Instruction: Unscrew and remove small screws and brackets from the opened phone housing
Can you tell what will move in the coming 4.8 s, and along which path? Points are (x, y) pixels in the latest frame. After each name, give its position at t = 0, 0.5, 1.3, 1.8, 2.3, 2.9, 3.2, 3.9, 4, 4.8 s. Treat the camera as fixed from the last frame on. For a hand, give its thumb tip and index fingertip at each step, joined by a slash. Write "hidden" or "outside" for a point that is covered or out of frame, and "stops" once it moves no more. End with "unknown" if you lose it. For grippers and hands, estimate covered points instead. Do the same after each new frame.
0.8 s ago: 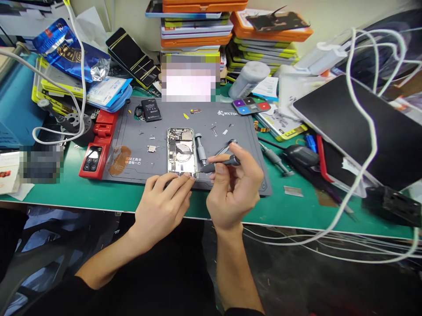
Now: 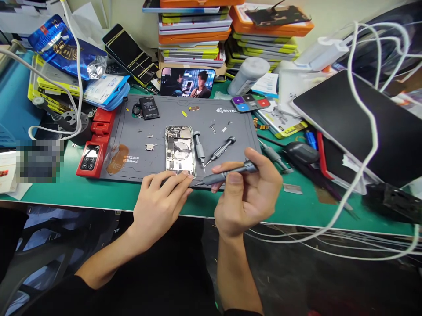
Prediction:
gray precision screwdriver: (228, 175) (231, 175) (241, 174) (223, 162) (219, 162) (218, 162) (218, 162) (212, 159) (212, 160) (217, 160)
right hand: (231, 174)/(249, 151) (233, 174)/(251, 151) (239, 176)/(277, 156) (218, 166)/(239, 146) (213, 166)/(233, 146) (213, 166)/(232, 145) (213, 167)/(232, 146) (211, 165)/(224, 141) (207, 165)/(221, 144) (205, 164)/(236, 141)

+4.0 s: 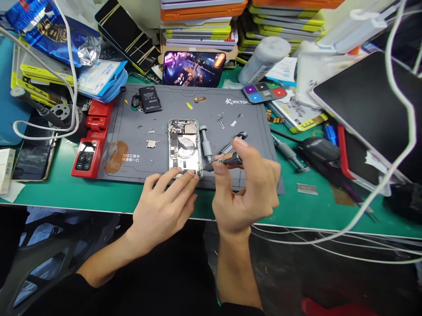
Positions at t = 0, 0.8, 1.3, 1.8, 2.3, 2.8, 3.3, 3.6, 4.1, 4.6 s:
gray precision screwdriver: (223, 162) (229, 161) (236, 167) (231, 166) (224, 166) (221, 162) (219, 162) (220, 163) (218, 167) (220, 163)
left hand: (191, 195)/(198, 178) (191, 194)/(197, 178) (191, 193)/(198, 178) (190, 193)/(197, 178) (191, 194)/(197, 178) (191, 194)/(197, 178) (190, 194)/(197, 178) (192, 197)/(197, 180) (200, 216)/(195, 185) (197, 220)/(195, 191)
right hand: (216, 166)/(237, 143) (213, 165)/(257, 140) (216, 169)/(265, 149) (212, 169)/(254, 151) (212, 173)/(242, 151) (224, 166)/(237, 142) (226, 165)/(231, 142) (219, 167)/(228, 145) (213, 171)/(231, 149) (210, 167)/(228, 145)

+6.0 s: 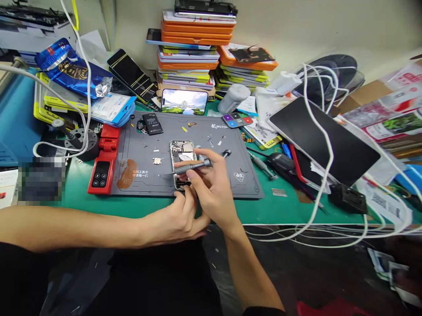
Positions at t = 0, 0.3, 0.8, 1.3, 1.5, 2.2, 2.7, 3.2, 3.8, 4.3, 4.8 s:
gray precision screwdriver: (190, 167) (185, 167) (233, 177) (239, 177) (235, 176) (235, 177) (234, 177) (233, 177) (233, 176) (235, 177) (238, 173)
left hand: (206, 230)/(204, 202) (206, 227)/(201, 201) (207, 215)/(203, 194) (209, 198)/(206, 193) (208, 198)/(209, 197) (204, 194)/(211, 196) (206, 196)/(212, 198) (205, 197)/(211, 198) (207, 197)/(211, 200) (212, 207)/(207, 204) (207, 228)/(185, 224)
right hand: (190, 173)/(196, 153) (187, 172)/(190, 159) (234, 171)/(246, 158) (240, 173)/(251, 159) (232, 174)/(245, 160) (232, 173)/(244, 160) (232, 174)/(242, 159) (232, 174)/(239, 158) (231, 174)/(239, 158) (240, 172)/(245, 158) (215, 177)/(258, 162)

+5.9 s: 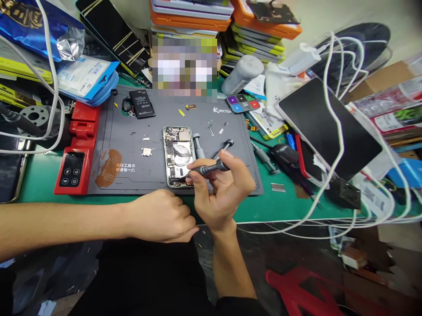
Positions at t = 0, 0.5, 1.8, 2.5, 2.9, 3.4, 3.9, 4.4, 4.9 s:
gray precision screwdriver: (208, 169) (200, 169) (185, 167) (191, 158) (236, 169) (229, 176) stops
left hand: (198, 232)/(177, 225) (196, 230)/(175, 225) (197, 227)/(196, 207) (193, 220)/(191, 206) (204, 219)/(200, 200) (209, 219)/(204, 198) (202, 210)/(202, 201) stops
right hand: (191, 175)/(223, 157) (205, 176)/(221, 158) (181, 175)/(191, 149) (188, 164)/(207, 135) (246, 167)/(259, 148) (234, 177)/(245, 151) (232, 178)/(240, 152) stops

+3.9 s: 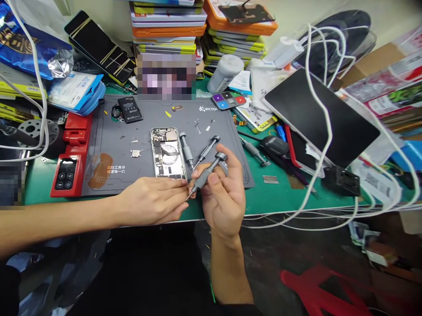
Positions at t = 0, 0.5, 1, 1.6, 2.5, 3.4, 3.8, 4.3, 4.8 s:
left hand: (186, 205)/(188, 197) (186, 205)/(190, 197) (185, 206)/(190, 196) (186, 208)/(190, 197) (189, 210)/(191, 196) (189, 209)/(191, 196) (188, 210)/(191, 196) (187, 213)/(192, 199) (182, 226)/(185, 207)
right hand: (211, 173)/(218, 148) (212, 172)/(218, 148) (212, 173)/(218, 149) (211, 174)/(217, 148) (211, 175)/(217, 149) (213, 174)/(219, 147) (212, 173)/(219, 148) (218, 174)/(226, 147) (198, 177)/(234, 159)

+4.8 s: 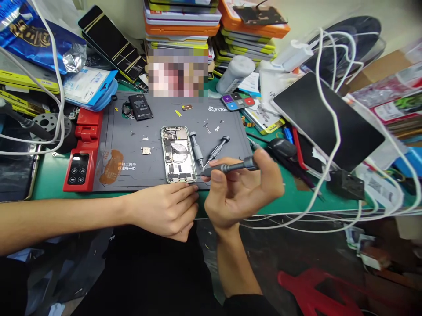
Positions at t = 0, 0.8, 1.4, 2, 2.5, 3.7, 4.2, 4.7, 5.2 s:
gray precision screwdriver: (231, 167) (207, 167) (205, 171) (208, 172) (208, 167) (225, 177) stops
left hand: (193, 223)/(195, 205) (194, 221)/(186, 209) (194, 220)/(191, 207) (196, 219)/(192, 208) (196, 211)/(191, 207) (199, 208)/(201, 199) (199, 209)/(200, 199) (197, 210)/(201, 199) (201, 209)/(200, 198)
right hand: (215, 174)/(261, 156) (194, 176)/(224, 158) (205, 180)/(228, 168) (209, 178)/(231, 167) (195, 174)/(230, 157) (228, 178)/(243, 150) (226, 179)/(241, 150) stops

